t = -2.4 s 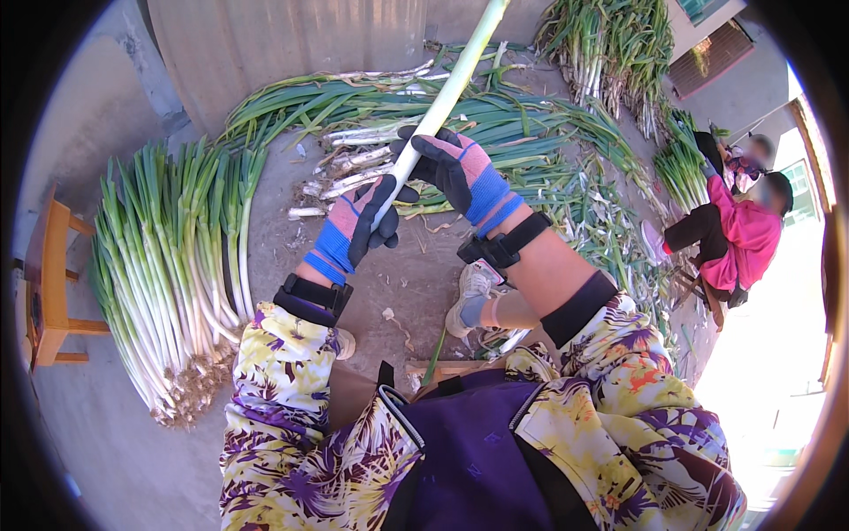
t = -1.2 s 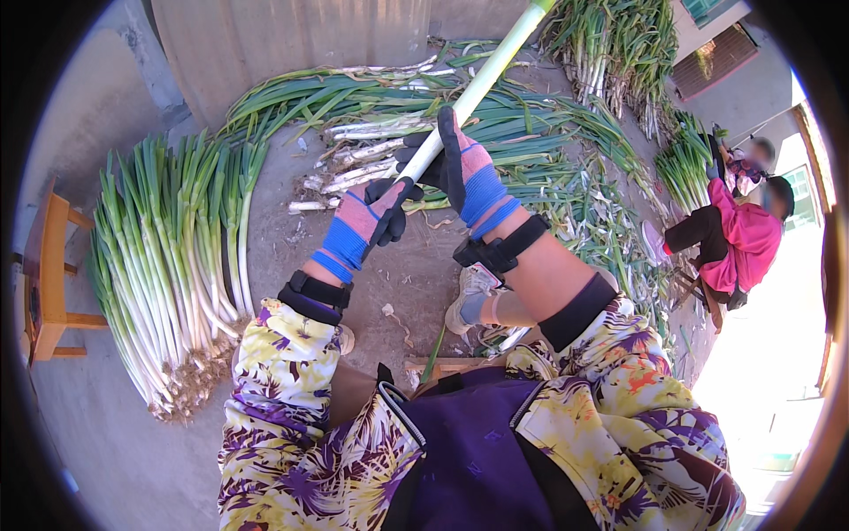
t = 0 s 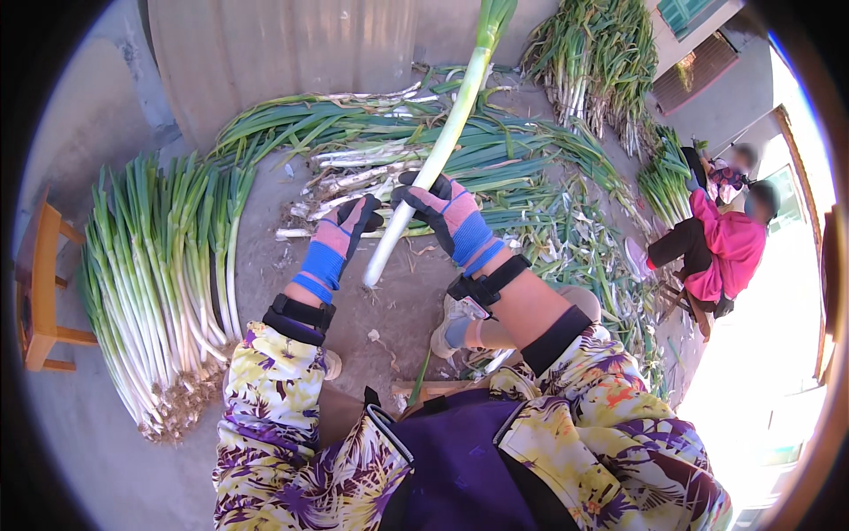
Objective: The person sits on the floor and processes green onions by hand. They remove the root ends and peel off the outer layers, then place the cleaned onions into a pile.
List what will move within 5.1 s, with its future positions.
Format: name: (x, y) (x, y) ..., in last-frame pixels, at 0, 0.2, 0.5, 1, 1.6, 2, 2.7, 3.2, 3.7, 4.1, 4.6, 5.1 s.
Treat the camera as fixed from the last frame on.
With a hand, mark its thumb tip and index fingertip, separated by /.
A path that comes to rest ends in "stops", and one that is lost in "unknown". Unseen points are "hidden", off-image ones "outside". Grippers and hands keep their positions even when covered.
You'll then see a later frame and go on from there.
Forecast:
peeled green onion: (474, 77) (439, 78) (427, 82) (471, 105) (305, 87) (180, 177) (218, 264) (213, 275) (229, 228) stops
left hand: (362, 200)/(375, 205) (375, 208)/(376, 197) (361, 206)/(361, 204) (357, 206)/(371, 215) (262, 195)/(256, 194) (168, 282)/(159, 278) (244, 349)/(243, 352) (242, 345)/(233, 351) (236, 355)/(224, 352) (240, 373)/(228, 372) (190, 375)/(178, 372) (148, 286)/(135, 265)
right hand: (411, 190)/(407, 179) (387, 225)/(387, 208) (376, 234)/(376, 212) (408, 184)/(406, 173) (398, 190)/(380, 190) (462, 237)/(450, 238) (441, 261)/(433, 263) (436, 273)/(428, 278) (436, 282)/(429, 285) (437, 285)/(430, 287) (449, 282)/(445, 291) (587, 225)/(571, 224)

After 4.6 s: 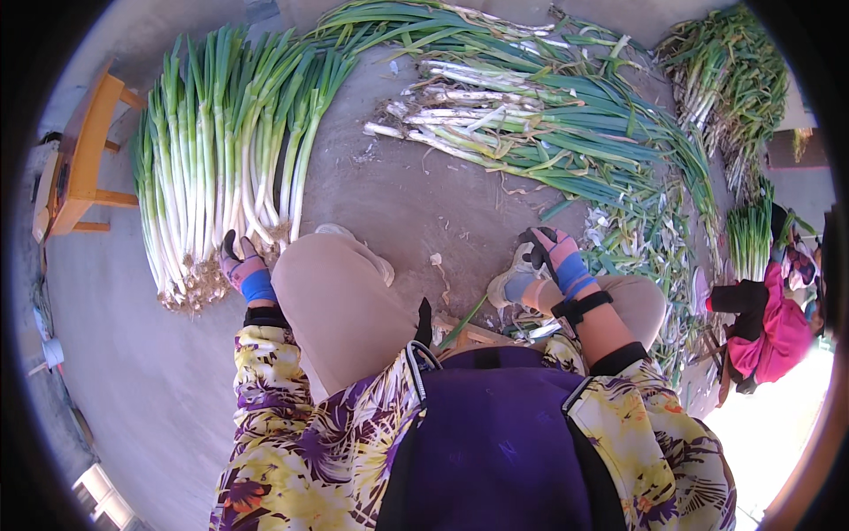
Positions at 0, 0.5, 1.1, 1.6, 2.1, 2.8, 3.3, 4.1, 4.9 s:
green onion with yellowed outer leaves: hidden (506, 163) (506, 163) (506, 163) (506, 163) (513, 185) (553, 188) (626, 285) (615, 263)
left hand: (243, 240)/(231, 235) (227, 141)/(218, 119) (428, 135)/(420, 119) (472, 147)/(446, 141) (446, 181)/(437, 177) (444, 191)/(440, 176) (482, 204)/(467, 191) (500, 296)/(486, 259) (520, 299)/(521, 262)
right hand: (534, 229)/(526, 236) (679, 235)/(665, 227) (708, 260)/(699, 246) (728, 222)/(721, 205) (707, 230)/(697, 215) (685, 205)/(674, 197) (667, 194)/(658, 185) (592, 269)/(583, 248) (607, 283)/(598, 257)

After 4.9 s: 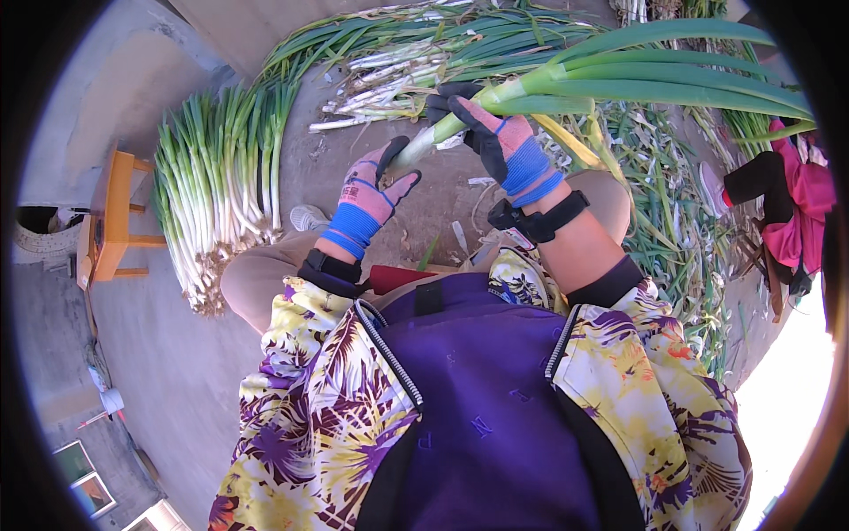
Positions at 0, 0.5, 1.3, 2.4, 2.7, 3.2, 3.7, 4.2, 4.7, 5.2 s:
green onion with yellowed outer leaves: (494, 101) (503, 134) (526, 129) (487, 131) (495, 129) (534, 109) (522, 108) (511, 111) (521, 111) (508, 115)
left hand: (416, 176)/(403, 143) (430, 175)/(426, 149) (432, 218)/(429, 183) (402, 166)/(400, 153) (372, 164)/(372, 159) (399, 193)/(381, 170) (410, 169)/(392, 138) (404, 161)/(404, 150) (351, 151)/(358, 142) (396, 175)/(401, 163)
right hand: (463, 103)/(447, 91) (458, 124)/(445, 125) (491, 108)/(475, 105) (448, 127)/(431, 126) (460, 125)/(441, 123) (504, 92)/(484, 89) (490, 96)/(470, 95) (472, 107)/(452, 106) (484, 103)/(464, 100) (466, 118)/(449, 113)

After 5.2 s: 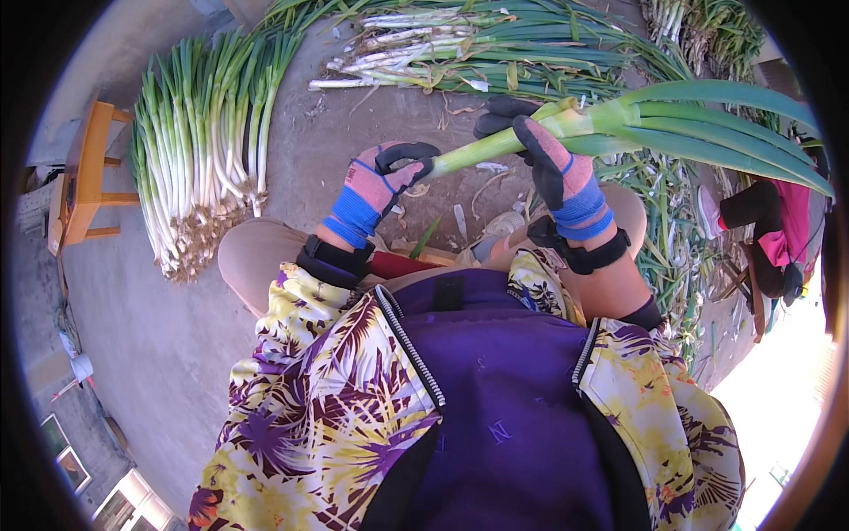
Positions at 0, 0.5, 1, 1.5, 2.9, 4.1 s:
green onion with yellowed outer leaves: (557, 125) (561, 123) (553, 126) (557, 125) (631, 128) (629, 123)
left hand: (415, 164)/(421, 149) (392, 145)/(397, 134) (421, 166)/(419, 154) (394, 151)/(399, 143) (372, 157)/(383, 158) (372, 169)/(373, 169)
right hand: (522, 123)/(500, 112) (536, 118)/(513, 109) (520, 124)/(498, 115) (530, 118)/(507, 109) (633, 130)/(580, 92) (620, 124)/(571, 92)

